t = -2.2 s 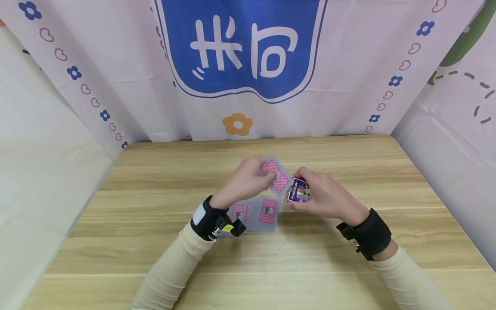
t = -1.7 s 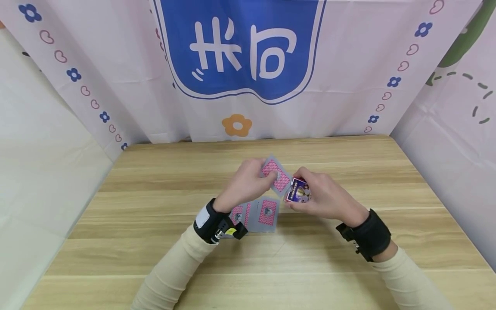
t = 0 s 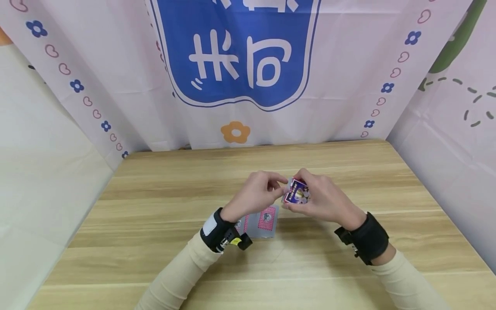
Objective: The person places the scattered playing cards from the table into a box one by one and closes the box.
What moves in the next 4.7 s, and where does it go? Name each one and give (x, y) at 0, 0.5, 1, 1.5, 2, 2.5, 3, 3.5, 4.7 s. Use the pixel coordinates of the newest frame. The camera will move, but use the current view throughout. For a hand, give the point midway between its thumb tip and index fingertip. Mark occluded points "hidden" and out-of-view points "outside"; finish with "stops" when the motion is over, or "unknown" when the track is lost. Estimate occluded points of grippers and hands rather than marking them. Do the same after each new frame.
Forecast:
pink-backed playing card: (267, 218) (267, 218) (267, 218) (269, 215) (267, 215) (267, 215) (265, 175) (269, 180) (279, 183)
left hand: (280, 187) (280, 188) (268, 212) (269, 211) (264, 214) (262, 215) (261, 174) (269, 178) (278, 184)

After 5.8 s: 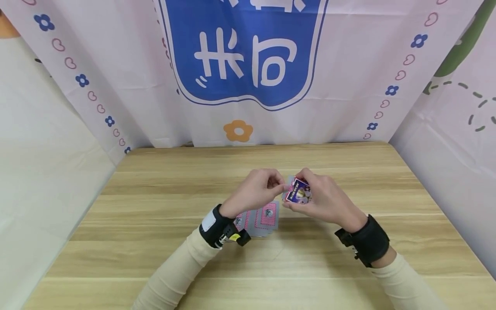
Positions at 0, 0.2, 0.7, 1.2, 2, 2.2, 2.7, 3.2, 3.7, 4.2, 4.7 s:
pink-backed playing card: (268, 214) (268, 214) (268, 214) (268, 214) (269, 215) (270, 214) (272, 182) (276, 178) (278, 177) (283, 177) (290, 180)
left hand: (280, 189) (280, 192) (282, 191) (271, 190) (265, 210) (265, 207) (268, 173) (271, 168) (272, 166) (275, 168) (276, 177)

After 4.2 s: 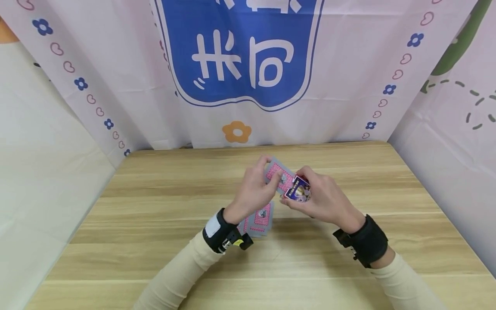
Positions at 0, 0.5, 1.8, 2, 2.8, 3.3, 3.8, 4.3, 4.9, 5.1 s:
purple playing card box: (298, 190) (299, 188) (297, 190) (297, 190) (294, 190) (293, 192) (291, 194) (289, 196) stops
pink-backed playing card: (281, 177) (287, 180) (288, 187) (288, 188) hidden hidden hidden hidden hidden hidden
pink-backed playing card: (262, 214) (262, 214) (262, 214) (262, 214) (262, 214) (264, 212) (261, 201) (260, 184) stops
left hand: (273, 168) (274, 177) (279, 185) (279, 185) (257, 200) (257, 209) (254, 204) (257, 186) (259, 183) (260, 183)
right hand: (283, 191) (284, 189) (281, 191) (281, 191) (279, 192) (278, 194) (277, 196) (275, 198) stops

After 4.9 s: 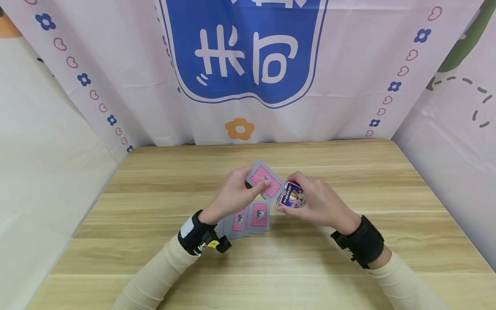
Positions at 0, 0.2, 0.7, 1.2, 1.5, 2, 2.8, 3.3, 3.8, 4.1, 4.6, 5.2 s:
pink-backed playing card: (265, 181) (265, 182) (272, 185) (277, 186) (282, 190) (281, 195) (280, 198) hidden hidden hidden hidden hidden
pink-backed playing card: (260, 215) (260, 215) (260, 215) (260, 215) (260, 215) (260, 215) (260, 215) (260, 215) (260, 214) (258, 212) (257, 194) (262, 189)
left hand: (262, 181) (263, 180) (269, 184) (261, 180) (267, 186) (270, 194) (271, 199) (261, 198) (257, 213) (255, 212) (256, 193) (261, 181)

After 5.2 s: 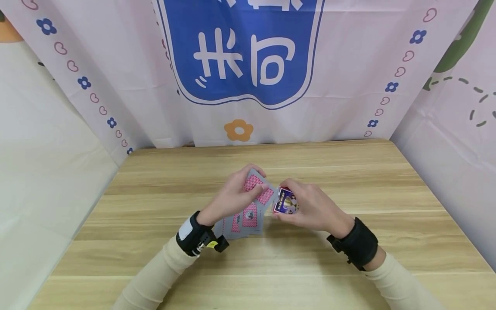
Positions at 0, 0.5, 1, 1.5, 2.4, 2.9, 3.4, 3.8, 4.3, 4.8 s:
pink-backed playing card: (260, 189) (264, 188) (273, 191) (276, 192) (276, 197) hidden hidden hidden hidden hidden
pink-backed playing card: (250, 216) (250, 216) (250, 216) (250, 216) (250, 216) (250, 216) (249, 215) (249, 213) (253, 193) (258, 187)
left hand: (259, 182) (261, 180) (261, 184) (261, 189) (267, 200) (260, 197) (245, 211) (245, 212) (250, 193) (257, 187)

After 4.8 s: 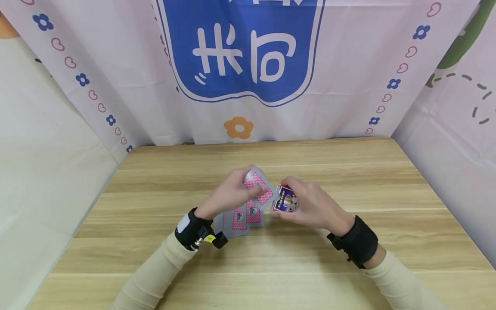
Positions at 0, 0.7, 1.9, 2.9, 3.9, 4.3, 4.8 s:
pink-backed playing card: (258, 186) (267, 188) (276, 195) hidden hidden hidden hidden
pink-backed playing card: (253, 212) (253, 212) (253, 212) (253, 212) (254, 194) (258, 188) (264, 188)
left hand: (257, 185) (265, 182) (266, 194) (253, 200) (251, 191) (256, 183) (261, 182)

